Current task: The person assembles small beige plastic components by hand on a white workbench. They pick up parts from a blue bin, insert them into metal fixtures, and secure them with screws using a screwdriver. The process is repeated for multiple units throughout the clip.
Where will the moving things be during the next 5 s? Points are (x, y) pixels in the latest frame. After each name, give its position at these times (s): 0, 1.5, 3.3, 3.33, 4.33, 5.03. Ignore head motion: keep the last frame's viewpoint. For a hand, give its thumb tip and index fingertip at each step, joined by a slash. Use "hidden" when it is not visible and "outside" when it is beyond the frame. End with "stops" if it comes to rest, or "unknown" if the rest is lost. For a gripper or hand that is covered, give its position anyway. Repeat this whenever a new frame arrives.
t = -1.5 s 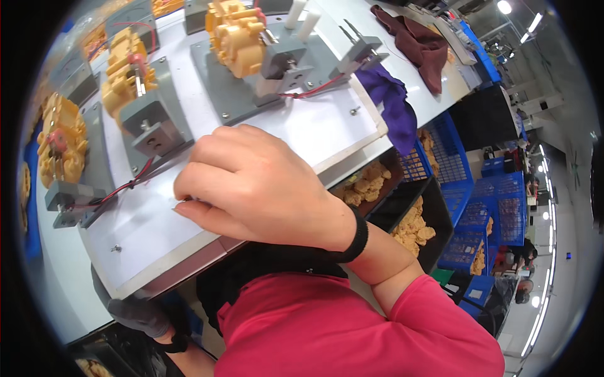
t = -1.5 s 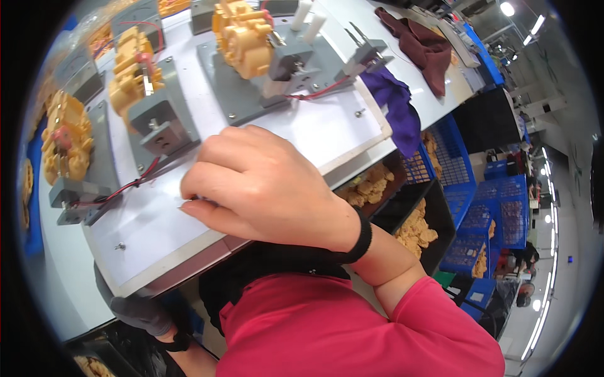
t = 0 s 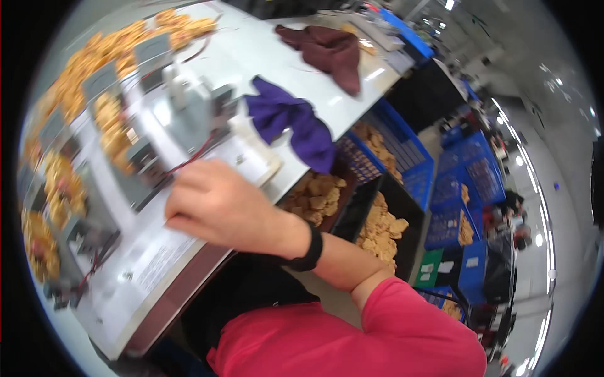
left hand: (107, 351)/(95, 335) (132, 277)/(123, 270) (108, 328)/(100, 320) (107, 329)/(100, 320) (114, 318)/(104, 313) (116, 313)/(107, 311)
right hand: (177, 223)/(183, 215) (194, 210)/(191, 203) (190, 211)/(190, 204) (191, 211)/(190, 204) (219, 192)/(211, 178) (258, 142)/(247, 172)

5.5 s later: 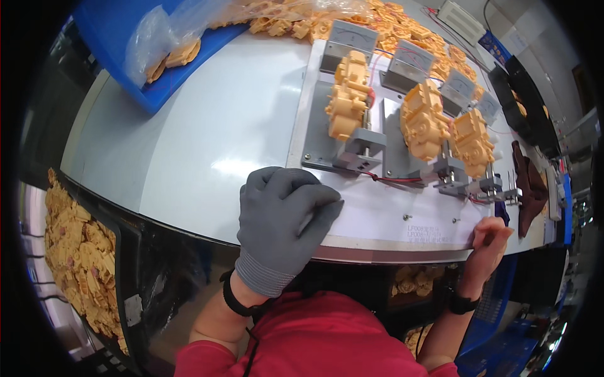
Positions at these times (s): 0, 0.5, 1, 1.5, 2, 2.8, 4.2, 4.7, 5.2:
left hand: (325, 206)/(326, 198) (321, 203)/(318, 190) (311, 203)/(305, 177) (307, 207)/(300, 178) (305, 204)/(300, 180) (315, 200)/(311, 180) (345, 206)/(339, 199) (348, 202)/(340, 199) (358, 96)/(323, 59)
right hand: (510, 229)/(478, 230) (393, 256)/(409, 223) (343, 202)/(384, 144) (327, 202)/(367, 141) (332, 203)/(369, 149) (343, 199)/(364, 139) (388, 207)/(393, 145) (387, 208)/(399, 145) (335, 220)/(354, 168)

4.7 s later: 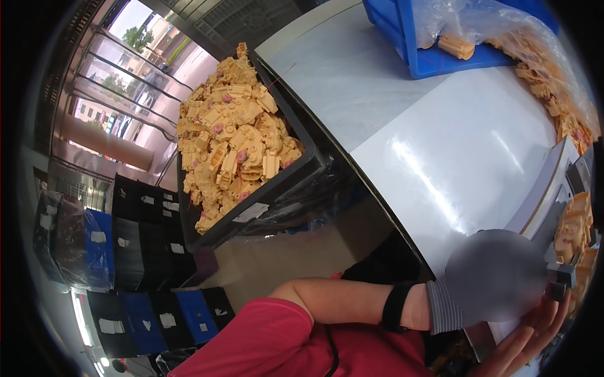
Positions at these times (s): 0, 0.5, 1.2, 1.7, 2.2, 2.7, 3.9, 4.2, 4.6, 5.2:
beige plastic gearbox: (572, 228) (572, 228) (520, 356) (452, 370) hidden hidden hidden hidden hidden hidden
left hand: (509, 293)/(508, 286) (580, 233)/(575, 173) unknown
right hand: (532, 323)/(566, 285) (506, 305)/(542, 279) outside/(524, 338) outside/(455, 372) outside (511, 345)/(527, 335) (502, 349)/(515, 344) (501, 340)/(516, 338) stops

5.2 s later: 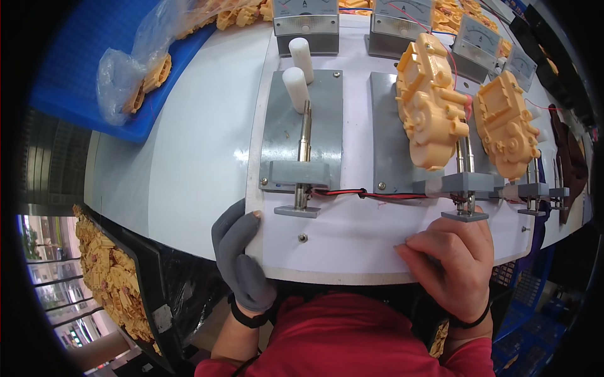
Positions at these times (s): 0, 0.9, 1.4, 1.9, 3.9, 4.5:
beige plastic gearbox: (430, 102) (430, 102) (430, 102) (430, 102) (406, 94) (433, 313)
right hand: (406, 249)/(420, 243) (404, 248)/(418, 242) (404, 247)/(421, 240) (404, 244)/(420, 237) (403, 255)/(430, 223) (427, 322)/(453, 303)

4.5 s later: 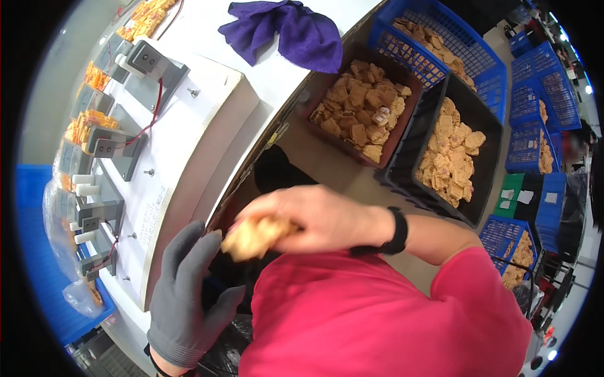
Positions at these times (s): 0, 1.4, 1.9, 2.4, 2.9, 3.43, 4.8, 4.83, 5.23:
beige plastic gearbox: (90, 129) (90, 129) (90, 129) (90, 129) (90, 129) (90, 129) (95, 147) (100, 143) (88, 141)
left hand: (225, 295)/(207, 247) (154, 299)/(135, 293) (167, 307)/(154, 296) (170, 301)/(159, 293) (170, 293)/(155, 280) (171, 292)/(155, 279) (92, 164)/(95, 116) (98, 161)/(103, 114) (84, 159)/(88, 135)
right hand: (274, 242)/(253, 212) (164, 186)/(155, 175) (174, 170)/(163, 164) (197, 160)/(178, 151) (203, 141)/(189, 136) (200, 143)/(184, 142) (124, 175)/(100, 143) (125, 177)/(100, 143) (123, 187)/(103, 161)

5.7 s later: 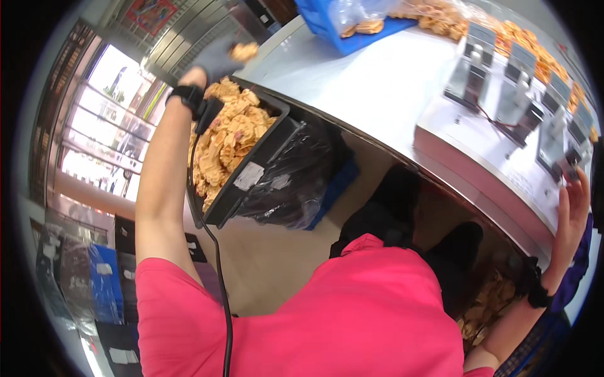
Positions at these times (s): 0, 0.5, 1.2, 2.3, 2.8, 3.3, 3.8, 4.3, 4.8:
beige plastic gearbox: (243, 52) (221, 101) hidden hidden hidden hidden hidden hidden hidden
clear plastic bag: (396, 9) (396, 9) (422, 5) outside outside outside (416, 5) outside outside
beige plastic gearbox: hidden hidden hidden (366, 31) (413, 45) (423, 63) stops
left hand: (242, 63)/(240, 47) (229, 105)/(216, 98) (389, 20)/(385, 5) outside (406, 40)/(401, 37) outside (408, 26)/(403, 20) outside (383, 16)/(373, 15)
right hand: (566, 191)/(577, 169) (569, 200)/(583, 174) (558, 220)/(578, 200) (555, 223)/(578, 195) (553, 223)/(577, 199) (550, 235)/(574, 208) (545, 237)/(573, 213) (551, 225)/(576, 196) (554, 212)/(577, 183)

